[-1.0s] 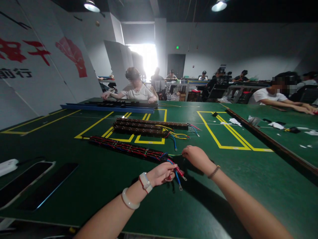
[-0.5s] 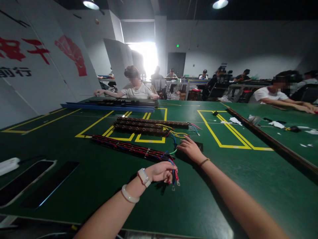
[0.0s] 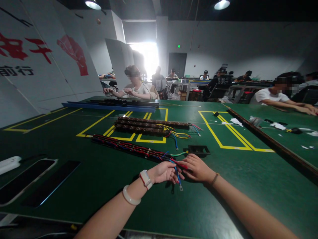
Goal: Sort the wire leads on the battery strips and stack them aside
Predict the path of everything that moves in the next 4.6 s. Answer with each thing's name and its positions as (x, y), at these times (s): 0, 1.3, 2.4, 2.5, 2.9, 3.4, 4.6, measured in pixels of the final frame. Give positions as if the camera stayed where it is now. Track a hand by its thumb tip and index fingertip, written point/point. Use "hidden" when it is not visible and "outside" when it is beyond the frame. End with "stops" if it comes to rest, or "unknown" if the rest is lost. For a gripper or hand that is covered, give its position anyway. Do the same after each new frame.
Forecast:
left hand: (177, 165)/(180, 174) (179, 163)/(178, 172) (176, 158)/(173, 164) (177, 159)/(174, 164) (176, 159)/(176, 164) (176, 161)/(180, 163) (177, 162)/(177, 166)
right hand: (184, 170)/(177, 163) (183, 154)/(178, 151) (169, 148)/(167, 136) (167, 148)/(165, 137) (180, 146)/(178, 136) (181, 155)/(181, 152) (179, 157)/(181, 157)

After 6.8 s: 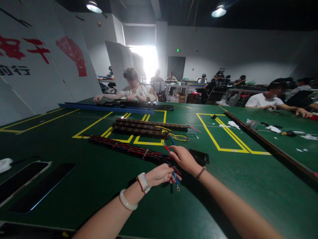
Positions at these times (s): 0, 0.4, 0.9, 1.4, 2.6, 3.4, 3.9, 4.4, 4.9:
right hand: (170, 153)/(169, 149) (176, 159)/(174, 156) (176, 160)/(174, 157) (175, 161)/(174, 157) (176, 161)/(173, 156) (175, 161)/(173, 156) (170, 156)/(168, 144) (184, 157)/(180, 149) (183, 164)/(180, 160)

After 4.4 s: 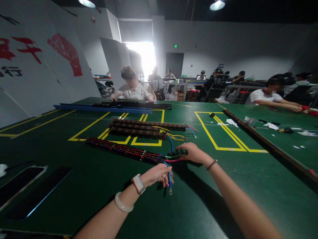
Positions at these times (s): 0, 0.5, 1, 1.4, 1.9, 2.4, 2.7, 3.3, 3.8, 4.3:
left hand: (174, 167)/(173, 177) (172, 167)/(176, 170) (175, 168)/(178, 171) (174, 168)/(175, 169) (174, 169)/(175, 170) (171, 169)/(174, 171) (172, 168)/(174, 171) (171, 165)/(173, 171) stops
right hand: (181, 158)/(177, 150) (180, 165)/(178, 160) (180, 169)/(177, 165) (176, 169)/(177, 168) (177, 166)/(177, 166) (177, 154)/(178, 154) (178, 159)/(173, 156) (170, 157)/(172, 160) (153, 154)/(152, 156) (175, 164)/(170, 159)

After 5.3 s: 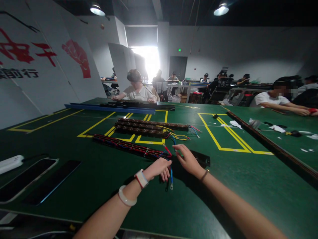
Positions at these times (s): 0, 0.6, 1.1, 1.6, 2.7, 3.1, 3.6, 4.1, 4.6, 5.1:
left hand: (175, 160)/(171, 172) (175, 162)/(176, 171) (174, 163)/(178, 168) (178, 167)/(180, 170) (176, 167)/(175, 170) (176, 168)/(173, 172) (178, 167)/(175, 172) (175, 165)/(177, 171) (176, 167)/(176, 175) (177, 167)/(177, 176)
right hand: (176, 154)/(172, 148) (181, 149)/(179, 143) (185, 164)/(181, 158) (181, 170)/(181, 166) (182, 157)/(183, 158) (180, 149)/(180, 151) (180, 152)/(179, 151) (181, 170)/(175, 166) (161, 147)/(164, 149) (171, 156)/(172, 153)

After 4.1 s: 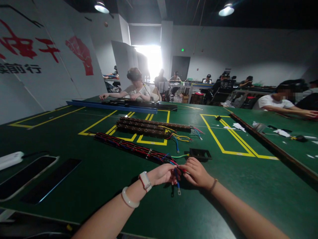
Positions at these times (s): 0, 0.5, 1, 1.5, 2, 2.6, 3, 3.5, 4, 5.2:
battery strip with red wires and black connector: (135, 148) (135, 148) (136, 148) (136, 147) (137, 148) (136, 149) (135, 147) (141, 142) (143, 138) (162, 151)
bunch of battery strips with yellow leads: (150, 127) (150, 127) (150, 127) (150, 127) (150, 127) (150, 127) (150, 127) (150, 127) (149, 124) (172, 140)
left hand: (178, 168)/(180, 174) (179, 169)/(178, 178) (180, 169)/(180, 179) (178, 168)/(172, 177) (167, 151)/(168, 157) (169, 155)/(170, 149) (171, 151)/(169, 143) (150, 144)/(150, 133) (148, 141)/(150, 131) (166, 157)/(170, 138)
right hand: (184, 173)/(178, 169) (163, 148)/(167, 150) (174, 158)/(175, 155) (181, 159)/(178, 156) (182, 167)/(175, 162) (176, 167)/(176, 160) (182, 159)/(180, 159) (186, 148)/(186, 149) (159, 125)/(162, 124) (175, 141)/(180, 135)

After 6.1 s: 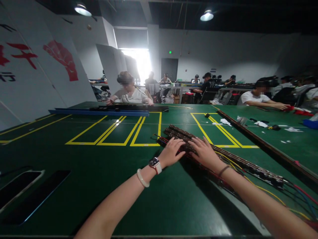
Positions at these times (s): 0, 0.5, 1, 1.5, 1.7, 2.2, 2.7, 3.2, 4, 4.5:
battery strip with red wires and black connector: (199, 161) (199, 161) (211, 150) (222, 146) (224, 148) (226, 150) (219, 156) (223, 161) (172, 145) (124, 150)
bunch of battery strips with yellow leads: (214, 153) (211, 153) (221, 146) (232, 144) (231, 142) (226, 143) stops
left hand: (184, 154)/(186, 143) (141, 146)/(142, 140) (142, 149)/(143, 143) (142, 150)/(145, 145) (143, 150)/(145, 145) (144, 151)/(145, 146) (144, 151)/(146, 147) (144, 151)/(146, 147) (146, 154)/(145, 161) (139, 150)/(142, 145)
right hand: (191, 153)/(189, 143) (179, 151)/(176, 142) (196, 139)/(197, 133) (209, 138)/(212, 132) (216, 140)/(222, 140) (224, 151)/(231, 150) (217, 158)/(223, 157) (220, 162)/(231, 166) (172, 150)/(181, 147) (137, 149)/(140, 147)

